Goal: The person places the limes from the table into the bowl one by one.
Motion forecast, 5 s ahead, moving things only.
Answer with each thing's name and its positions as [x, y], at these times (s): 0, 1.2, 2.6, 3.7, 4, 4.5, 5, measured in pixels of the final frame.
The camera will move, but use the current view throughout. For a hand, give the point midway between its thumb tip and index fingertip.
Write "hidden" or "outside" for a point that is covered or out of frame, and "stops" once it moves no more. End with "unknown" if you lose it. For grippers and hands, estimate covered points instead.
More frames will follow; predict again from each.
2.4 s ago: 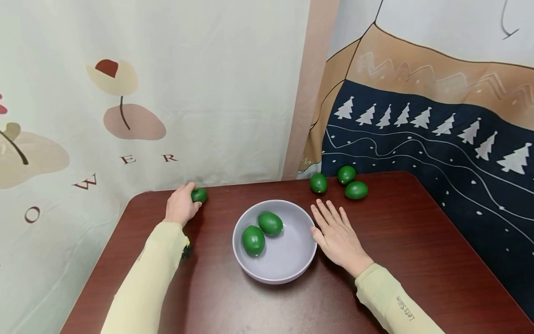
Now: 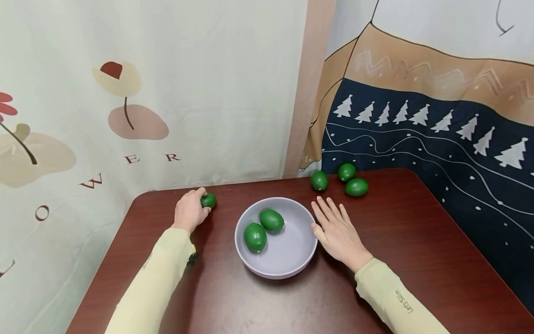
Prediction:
green lime: [208, 201] [215, 192] [229, 189] [248, 191] [253, 192] [264, 197] [274, 205]
left hand: [199, 202] [207, 194] [223, 190] [242, 192] [247, 193] [257, 198] [266, 205]

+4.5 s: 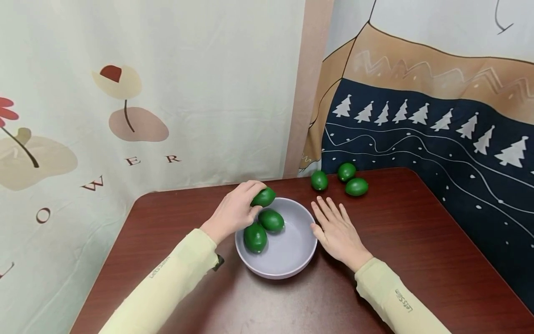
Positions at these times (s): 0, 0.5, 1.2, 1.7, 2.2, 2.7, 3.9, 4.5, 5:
green lime: [264, 198] [274, 205] [286, 215] [293, 220] [298, 227] [298, 231] stops
left hand: [256, 199] [266, 206] [279, 215] [286, 221] [291, 227] [292, 230] [281, 226] [268, 228] [257, 228]

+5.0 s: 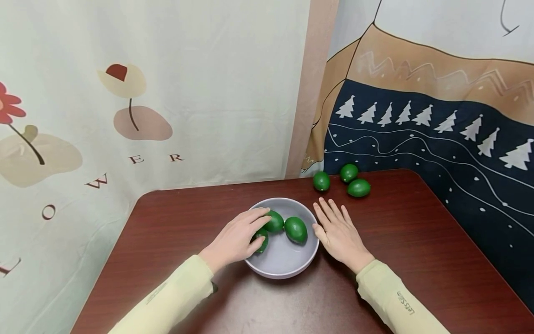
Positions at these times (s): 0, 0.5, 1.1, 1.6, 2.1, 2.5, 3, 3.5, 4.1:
left hand: [259, 228] [247, 228] [236, 229] [234, 230] stops

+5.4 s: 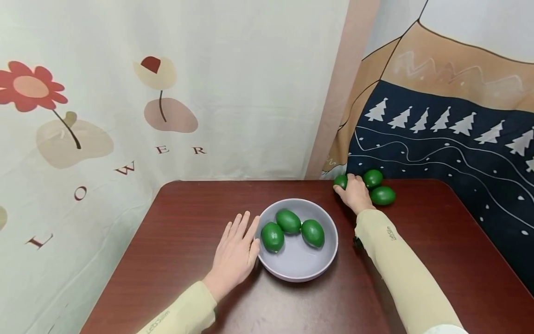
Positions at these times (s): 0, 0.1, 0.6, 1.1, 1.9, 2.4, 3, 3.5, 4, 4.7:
green lime: [342, 183] [342, 183] [343, 184] [344, 184] [342, 185] [342, 188] [336, 192] [327, 203] [318, 215] [304, 232]
right hand: [336, 180] [337, 180] [338, 182] [339, 181] [338, 182] [338, 185] [332, 191] [321, 203] [311, 215] [296, 232]

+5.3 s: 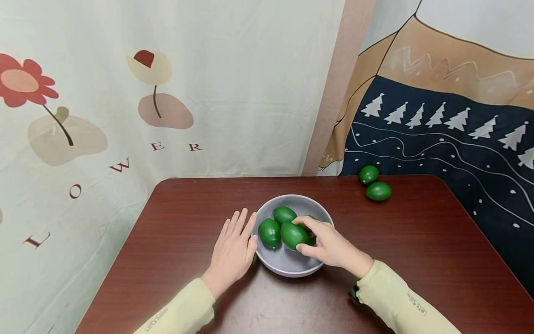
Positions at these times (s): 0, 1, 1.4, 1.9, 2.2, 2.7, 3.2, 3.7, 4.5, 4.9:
green lime: [295, 236] [287, 251] [285, 256] [285, 257] [285, 257] [286, 255] stops
right hand: [288, 236] [279, 250] [276, 255] [277, 258] [275, 257] [277, 251] [287, 241] [303, 222] [331, 204] [347, 197]

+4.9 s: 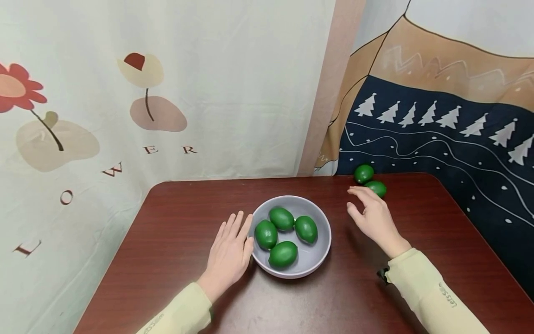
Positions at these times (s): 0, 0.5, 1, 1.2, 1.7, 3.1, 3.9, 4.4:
right hand: [342, 196] [357, 192] [365, 188] [367, 187] stops

